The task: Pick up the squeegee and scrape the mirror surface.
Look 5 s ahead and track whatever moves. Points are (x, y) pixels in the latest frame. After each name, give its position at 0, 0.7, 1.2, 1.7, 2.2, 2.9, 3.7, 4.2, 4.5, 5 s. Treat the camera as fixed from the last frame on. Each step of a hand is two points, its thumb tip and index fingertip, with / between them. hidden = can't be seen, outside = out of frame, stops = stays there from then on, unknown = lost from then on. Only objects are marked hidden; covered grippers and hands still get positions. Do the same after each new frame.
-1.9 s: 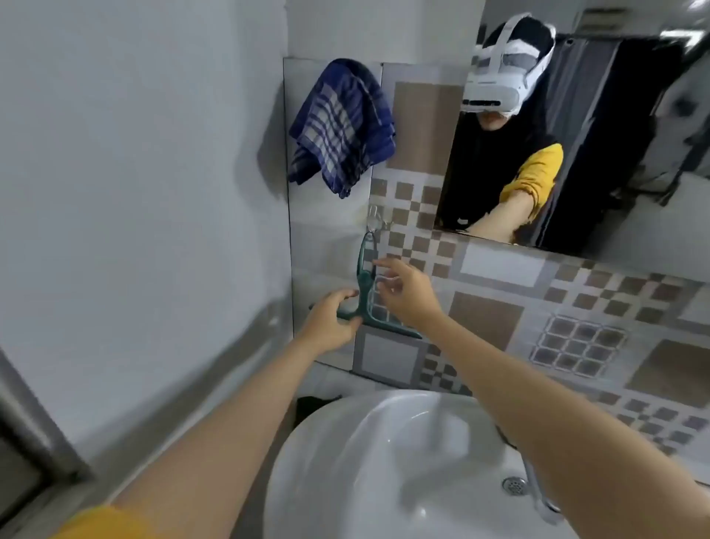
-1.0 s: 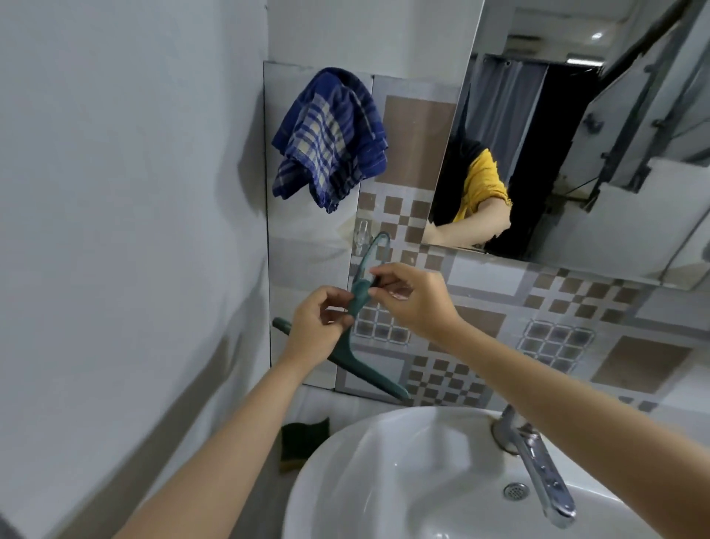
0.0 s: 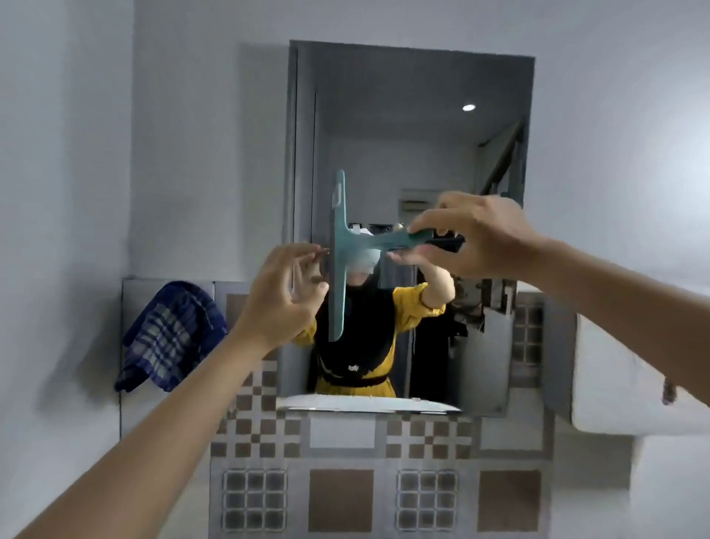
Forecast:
teal squeegee: (368, 241) (322, 104) (317, 100) (364, 107) (433, 110) (532, 115) (504, 149) (457, 164) (423, 170) (301, 184)
left hand: (324, 285)/(321, 252) (293, 277)/(289, 220) (293, 277)/(288, 223) (289, 275)/(288, 225) (288, 277)/(289, 227) (282, 285)/(284, 240) (292, 285)/(287, 228) (289, 291)/(287, 232) (292, 288)/(284, 226) (284, 297)/(281, 252)
right hand: (415, 250)/(407, 233) (350, 99)/(341, 87) (348, 97)/(338, 84) (395, 108)/(383, 96) (470, 110)/(457, 99) (572, 118)/(562, 112) (520, 175)/(520, 171) (453, 179)/(460, 178) (411, 183)/(425, 186) (279, 200)/(300, 197)

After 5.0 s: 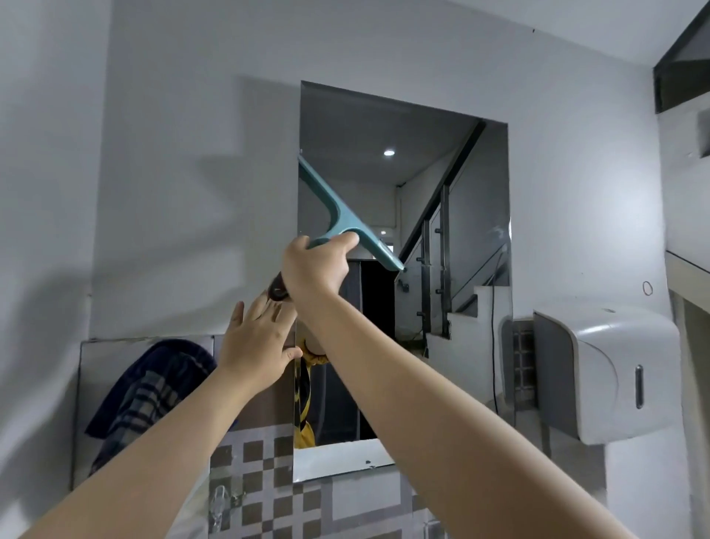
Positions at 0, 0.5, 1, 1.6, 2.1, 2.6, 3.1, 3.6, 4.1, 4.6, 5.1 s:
teal squeegee: (339, 226) (344, 249) (367, 242) (468, 244) (512, 271) (488, 285) (424, 298) (345, 313) (375, 313) (422, 317) (484, 330)
left hand: (300, 348)/(293, 298) (301, 373)/(296, 307) (308, 381)/(300, 315) (290, 387)/(284, 317) (303, 391)/(300, 319) (304, 380)/(296, 315) (306, 386)/(297, 319) (296, 416)/(296, 353) (298, 422)/(291, 361) (308, 415)/(290, 360) (300, 419)/(291, 360)
right hand: (310, 242)/(329, 238) (336, 287)/(345, 276) (392, 278)/(391, 255) (502, 271)/(496, 252) (535, 305)/(533, 291) (485, 299)/(490, 300) (400, 303)/(414, 307) (324, 344)/(336, 343) (396, 364)/(400, 338) (458, 356)/(452, 329) (515, 370)/(512, 347)

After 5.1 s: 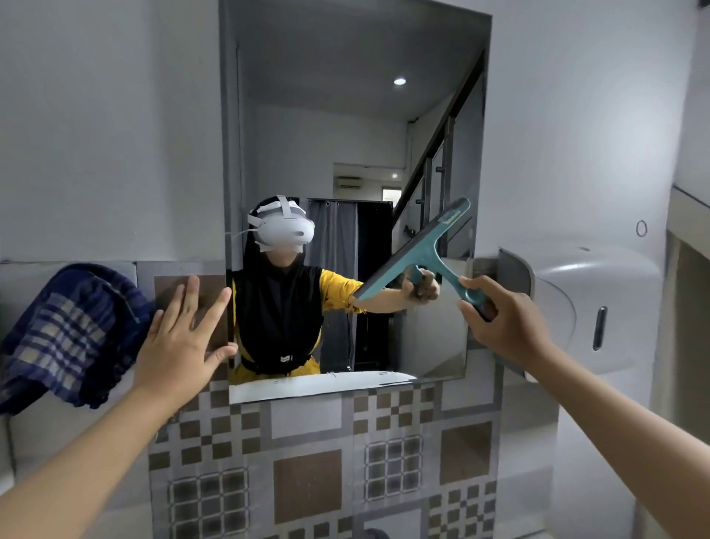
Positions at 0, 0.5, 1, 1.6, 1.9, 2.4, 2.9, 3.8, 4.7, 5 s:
teal squeegee: (434, 264) (437, 292) (390, 310) (280, 316) (289, 324) (347, 315) (421, 328) (429, 387) (311, 405) (279, 414)
left hand: (234, 347)/(223, 290) (233, 348)/(224, 291) (233, 350)/(222, 291) (224, 378)/(224, 318) (230, 395)/(224, 335) (232, 396)/(225, 335) (232, 396)/(225, 336) (231, 394)/(226, 336) (230, 408)/(222, 337) (224, 410)/(219, 339)
right hand: (460, 306)/(461, 283) (441, 331)/(449, 323) (368, 322)/(380, 326) (248, 342)/(264, 342) (268, 375)/(286, 360) (364, 368)/(371, 341) (444, 376)/(449, 350) (423, 422)/(432, 419) (288, 414)/(295, 423) (254, 427)/(263, 432)

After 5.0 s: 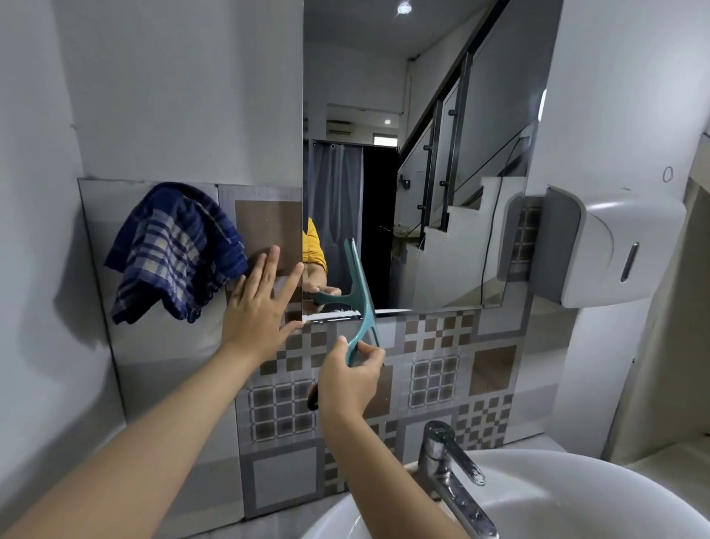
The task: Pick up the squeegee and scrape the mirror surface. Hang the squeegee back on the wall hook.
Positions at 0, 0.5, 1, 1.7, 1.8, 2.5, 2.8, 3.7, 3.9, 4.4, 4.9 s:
teal squeegee: (364, 327) (342, 333) (353, 342) (363, 375) (364, 383) (302, 404) (255, 422) (242, 444) (239, 438) (243, 420) (243, 420)
left hand: (299, 328)/(294, 264) (276, 337)/(274, 273) (268, 338)/(269, 273) (341, 362)/(333, 309) (363, 386)/(369, 352) (306, 410)/(309, 397) (257, 425)/(256, 412) (238, 452)/(238, 434) (237, 442)/(233, 428) (138, 215)/(137, 198) (140, 203)/(152, 196)
right hand: (343, 337)/(350, 342) (317, 356)/(326, 359) (340, 386)/(348, 378) (393, 424)/(390, 396) (396, 433)/(391, 401) (344, 367)/(348, 318) (272, 374)/(275, 324) (247, 400)/(246, 352) (248, 367)/(252, 337) (211, 219)/(208, 199) (187, 209)/(185, 185)

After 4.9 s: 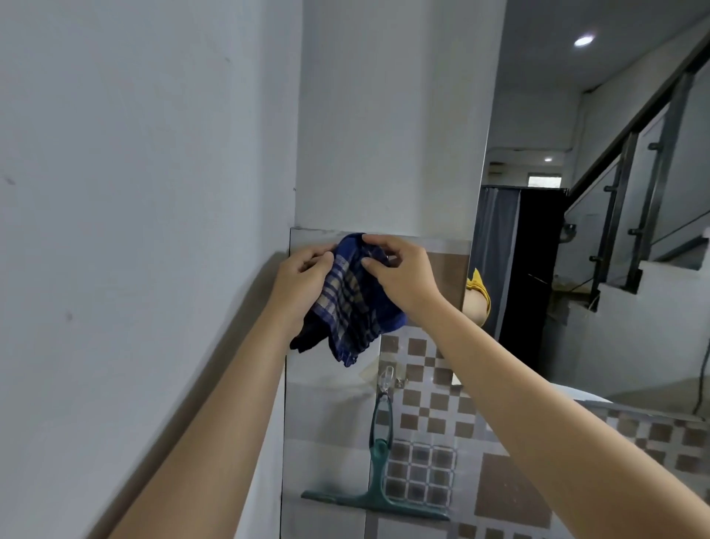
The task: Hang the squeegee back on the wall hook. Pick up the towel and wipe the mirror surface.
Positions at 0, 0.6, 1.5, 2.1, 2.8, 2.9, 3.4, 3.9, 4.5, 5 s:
blue plaid towel: (351, 298) (358, 280) (524, 374) (702, 372) outside outside outside outside (584, 14) outside
left hand: (331, 251)/(340, 246) (329, 220)/(345, 209) (522, 237)/(551, 214) (648, 258)/(674, 233) outside (705, 156)/(705, 135) (538, 178)/(502, 122) (494, 209)/(505, 127) (495, 206)/(504, 124) (490, 210)/(503, 127)
right hand: (364, 257)/(364, 236) (366, 226)/(355, 200) (601, 245)/(548, 228) outside outside outside outside outside (547, 36)/outside outside

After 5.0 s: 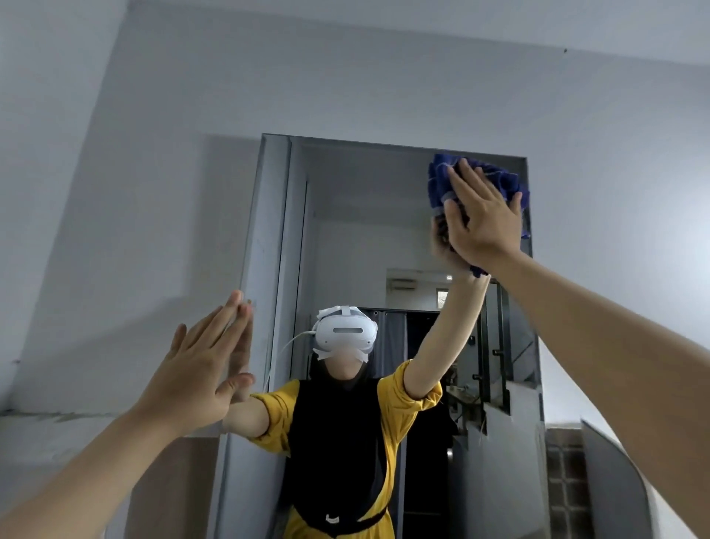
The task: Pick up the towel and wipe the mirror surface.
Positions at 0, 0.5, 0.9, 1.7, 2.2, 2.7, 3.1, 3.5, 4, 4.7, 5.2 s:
blue plaid towel: (479, 206) (511, 266) (424, 259) (323, 282) (488, 292) (516, 339) (377, 339) (274, 352) (457, 358) (473, 427) (319, 399)
left hand: (248, 382)/(247, 303) (258, 372)/(244, 297) (252, 380)/(243, 312) (231, 434)/(224, 358) (230, 429)/(227, 357) (229, 427)/(227, 356) (229, 472)/(228, 405) (219, 503)/(216, 431) (220, 506)/(224, 434) (221, 506)/(224, 434) outside/(214, 461)
right hand: (449, 198)/(449, 165) (481, 248)/(508, 222) (389, 238)/(417, 213) (289, 302)/(284, 266) (454, 296)/(456, 259) (470, 330)/(497, 298) (331, 336)/(353, 299) (232, 378)/(232, 335) (418, 381)/(421, 337) (428, 423)/(459, 389) (266, 405)/(288, 362)

